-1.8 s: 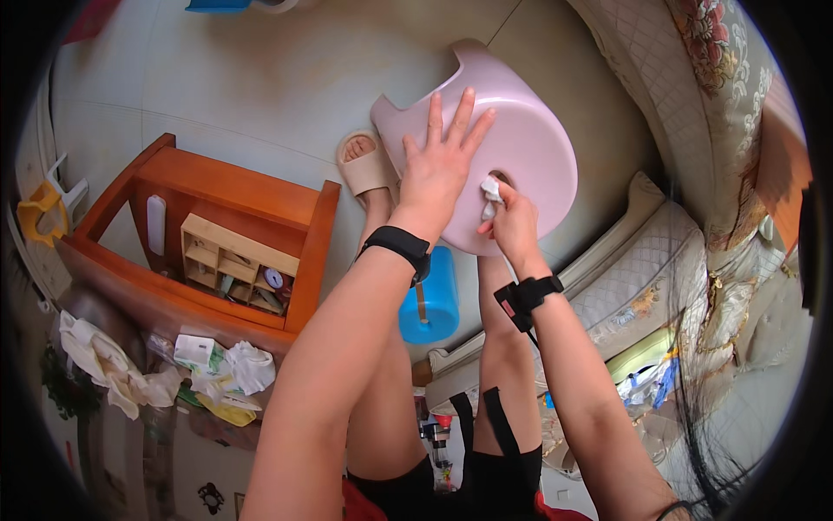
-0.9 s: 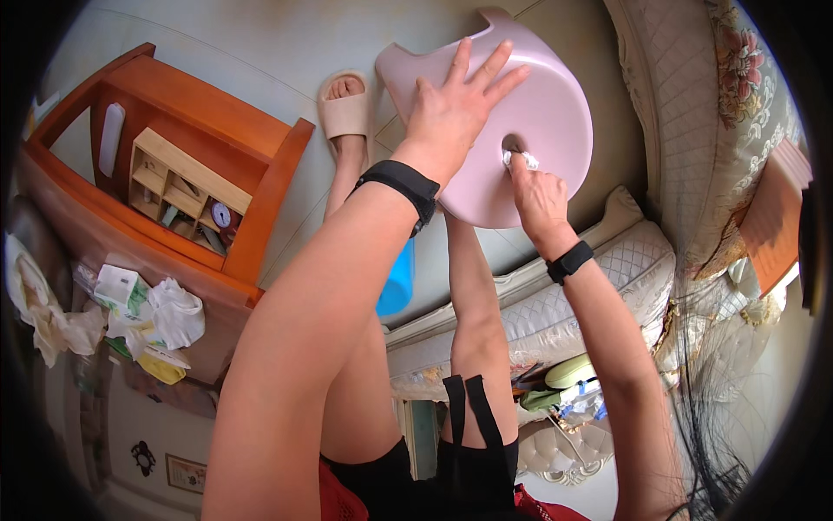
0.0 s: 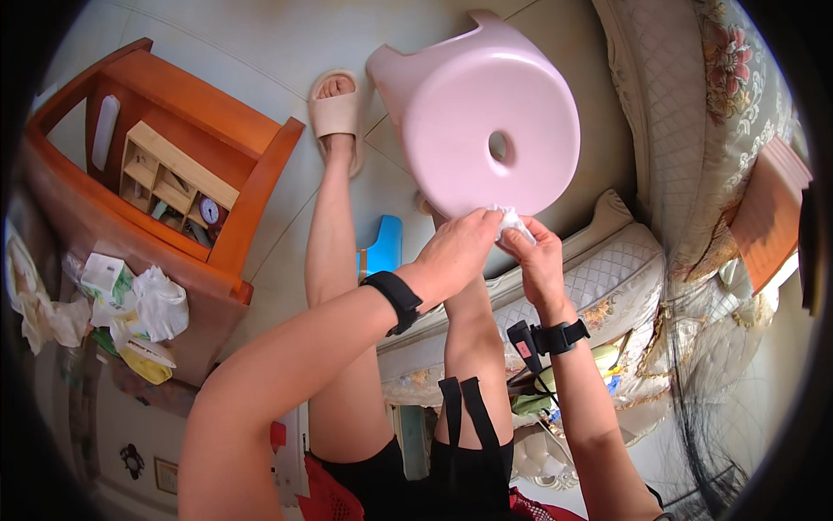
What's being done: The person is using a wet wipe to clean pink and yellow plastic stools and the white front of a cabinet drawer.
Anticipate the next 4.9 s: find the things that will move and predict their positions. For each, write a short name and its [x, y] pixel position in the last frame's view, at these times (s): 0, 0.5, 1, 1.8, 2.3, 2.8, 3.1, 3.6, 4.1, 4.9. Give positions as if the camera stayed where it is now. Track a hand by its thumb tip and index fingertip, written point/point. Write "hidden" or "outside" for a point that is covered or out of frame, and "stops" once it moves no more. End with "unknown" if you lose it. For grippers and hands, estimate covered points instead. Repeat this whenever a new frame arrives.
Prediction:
light pink plastic stool: [482, 120] [482, 120] [482, 120] [482, 120] [490, 125] [474, 128] [498, 177] [506, 212] [491, 237] [510, 229]
crumpled white wet wipe: [512, 224] [495, 171] [479, 166] [507, 253] [514, 284] [521, 293] [527, 295] [555, 281] [490, 298] [521, 332]
left hand: [483, 238]/[495, 216] [435, 147]/[468, 89] [422, 156]/[447, 90] [416, 127]/[434, 92] [422, 72]/[409, 54] [452, 41]/[428, 45] [502, 115]/[466, 137] [494, 134]/[465, 153] [458, 224]/[445, 250] [476, 305]/[452, 327]
right hand: [508, 224]/[502, 220] [498, 191]/[502, 165] [474, 174]/[478, 154] [505, 251]/[501, 233] [521, 293]/[521, 260] [528, 305]/[525, 277] [534, 307]/[532, 282] [555, 290]/[568, 273] [493, 305]/[492, 285] [516, 319]/[519, 305]

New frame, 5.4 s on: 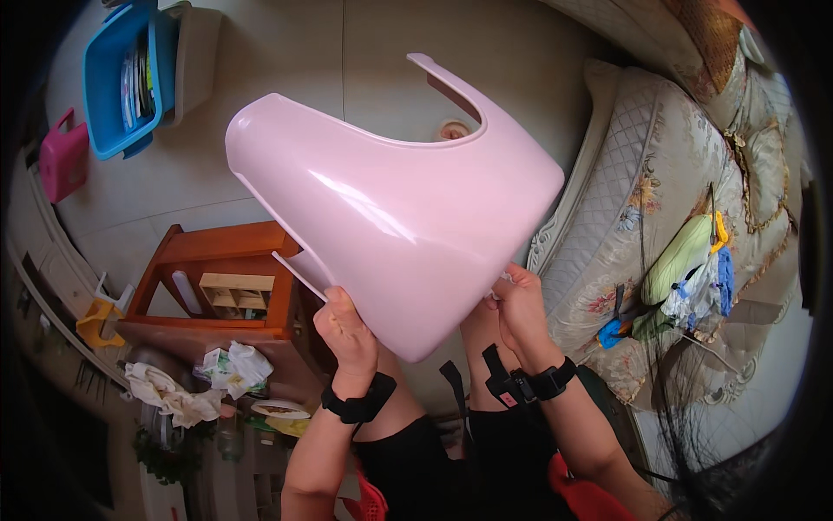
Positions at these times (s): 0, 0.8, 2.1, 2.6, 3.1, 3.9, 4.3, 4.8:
light pink plastic stool: [404, 208] [354, 188] [359, 189] [363, 170] [390, 115] [352, 98] stops
crumpled white wet wipe: [498, 287] [583, 227] hidden hidden [493, 170] [400, 69] [298, 94] [375, 115]
left hand: [331, 288]/[363, 305] [238, 223]/[263, 219] [316, 260]/[344, 278] [280, 240]/[317, 260] [306, 99]/[331, 128] [279, 148]/[271, 144] [303, 156]/[272, 140] [302, 157]/[272, 140]
right hand: [490, 268]/[478, 262] [595, 217]/[578, 200] [484, 253]/[477, 236] [460, 253]/[457, 243] [480, 169]/[486, 162] [392, 75]/[401, 58] [313, 96]/[295, 95] [393, 113]/[378, 112]

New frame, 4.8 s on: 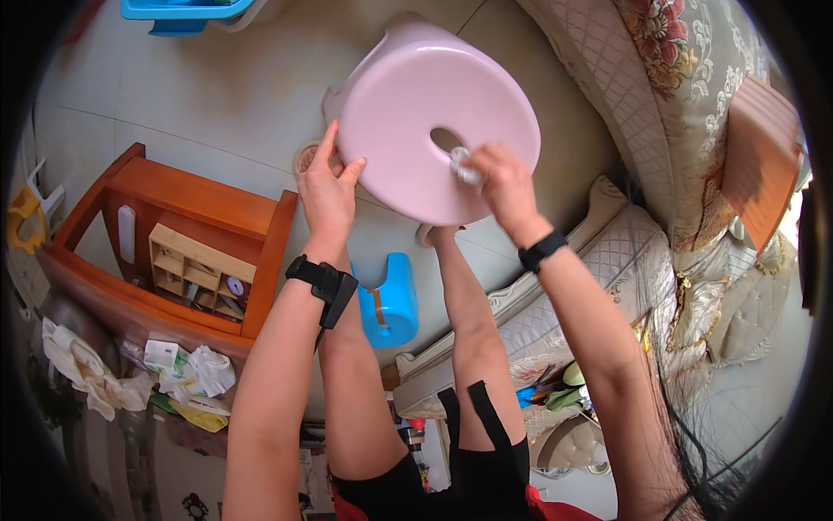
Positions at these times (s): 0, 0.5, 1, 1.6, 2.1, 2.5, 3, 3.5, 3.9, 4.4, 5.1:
crumpled white wet wipe: [465, 165] [433, 258] [366, 383] hidden hidden hidden hidden hidden hidden hidden hidden
left hand: [362, 160]/[336, 121] [363, 164]/[340, 129] [308, 364]/[328, 331] [58, 363]/[60, 338] unknown
right hand: [481, 174]/[471, 165] [445, 257]/[434, 245] [355, 384]/[364, 361] unknown

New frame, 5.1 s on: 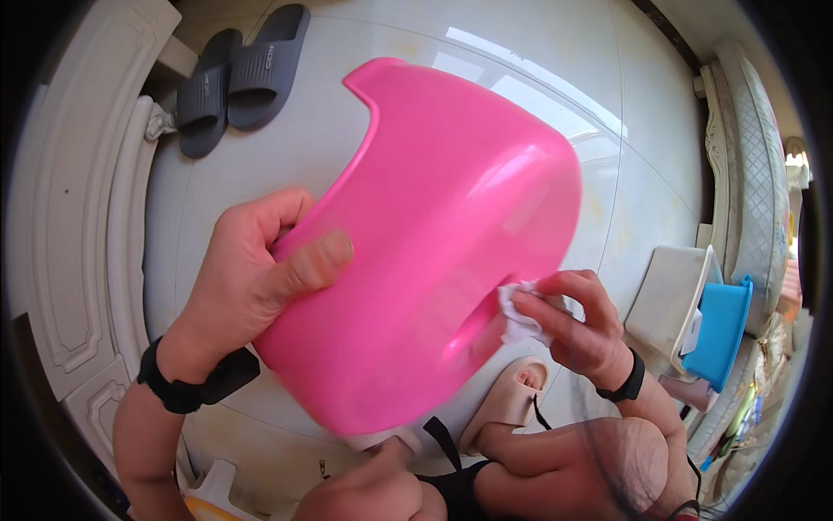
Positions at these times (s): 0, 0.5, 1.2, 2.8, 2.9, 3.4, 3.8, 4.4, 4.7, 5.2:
bright pink plastic stool: [423, 247] [451, 271] [429, 281] [479, 311] [475, 304] [404, 273] [365, 269] [369, 263] [375, 304] [403, 390]
crumpled white wet wipe: [527, 313] [484, 316] [472, 346] [600, 280] [590, 280] [517, 253] [456, 309] [450, 293] [447, 311] [464, 430]
left hand: [352, 250]/[328, 262] [409, 330]/[347, 326] [336, 389]/[297, 357] [556, 512]/[534, 498] [559, 511]/[552, 494] [421, 403]/[418, 390] [302, 376]/[238, 310] [306, 405]/[274, 287] [314, 443]/[299, 375] [348, 470]/[367, 460]
right hand: [533, 317]/[512, 301] [488, 331]/[486, 318] [486, 332]/[471, 329] [614, 277]/[587, 276] [604, 274]/[576, 275] [534, 244]/[517, 230] [495, 350]/[484, 333] [496, 326]/[475, 304] [486, 320]/[463, 301] [496, 442]/[479, 430]

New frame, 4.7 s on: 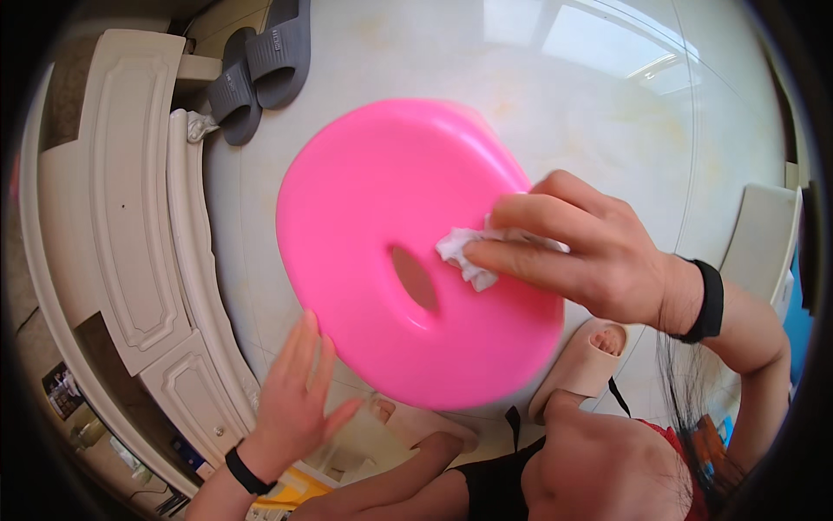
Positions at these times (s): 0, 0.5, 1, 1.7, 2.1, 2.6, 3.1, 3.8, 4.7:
bright pink plastic stool: [419, 254] [422, 372] [465, 364] [385, 389] [349, 419] [347, 422] [412, 424] [475, 404] [488, 390]
crumpled white wet wipe: [471, 255] [507, 402] [513, 422] [468, 408] [488, 422] [471, 401] [459, 404] [462, 409] [520, 419]
left hand: [354, 400]/[330, 329] [393, 431]/[413, 422] [416, 446]/[433, 437] [411, 444]/[427, 438] [407, 443]/[423, 437] [407, 434]/[423, 429] [415, 433]/[430, 430] [421, 439]/[433, 433] [413, 436]/[424, 427]
right hand: [528, 267]/[485, 242] [542, 421]/[521, 404] [533, 458]/[525, 434] [466, 437]/[464, 421] [502, 463]/[491, 449] [501, 438]/[482, 416] [488, 430]/[474, 416] [493, 428]/[477, 412] [549, 445]/[540, 431]

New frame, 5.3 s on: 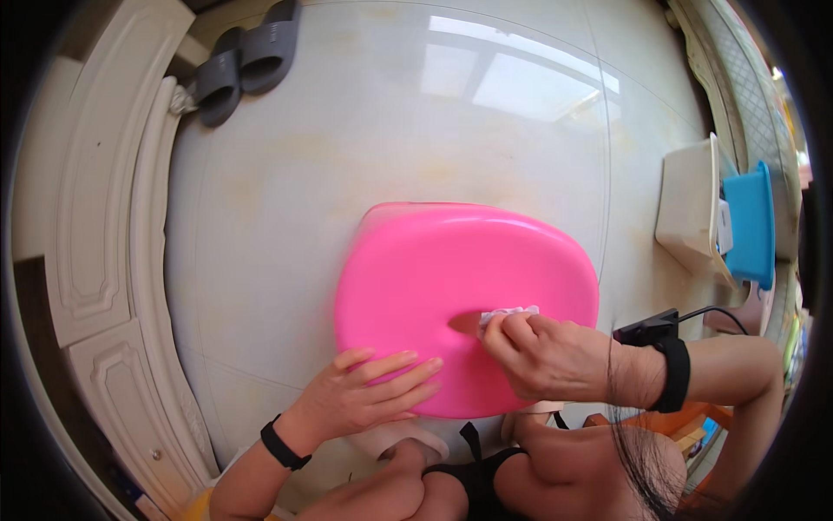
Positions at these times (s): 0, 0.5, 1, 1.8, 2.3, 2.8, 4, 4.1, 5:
bright pink plastic stool: [465, 306] [392, 327] stops
yellow and white child's chair: [208, 501] [208, 501] [208, 501] [208, 501] outside [144, 374] [259, 180] [262, 188] [161, 348]
crumpled white wet wipe: [501, 318] [359, 323] [346, 245] [345, 415] [365, 258] [433, 168] [688, 48] [598, 86] [141, 382]
left hand: [411, 404]/[426, 381] [418, 399]/[444, 373] [425, 399]/[449, 372] [267, 432]/[245, 401] outside [285, 405]/[213, 345] [409, 345]/[378, 308] [437, 341]/[409, 296] [155, 391]/[148, 383]
right hand: [511, 349]/[503, 323] [410, 345]/[368, 326] [396, 260]/[386, 251] [364, 407]/[345, 411] [369, 252]/[368, 251] [438, 159]/[434, 154] [710, 72]/[706, 38] [643, 123]/[617, 59] [240, 415]/[233, 412]

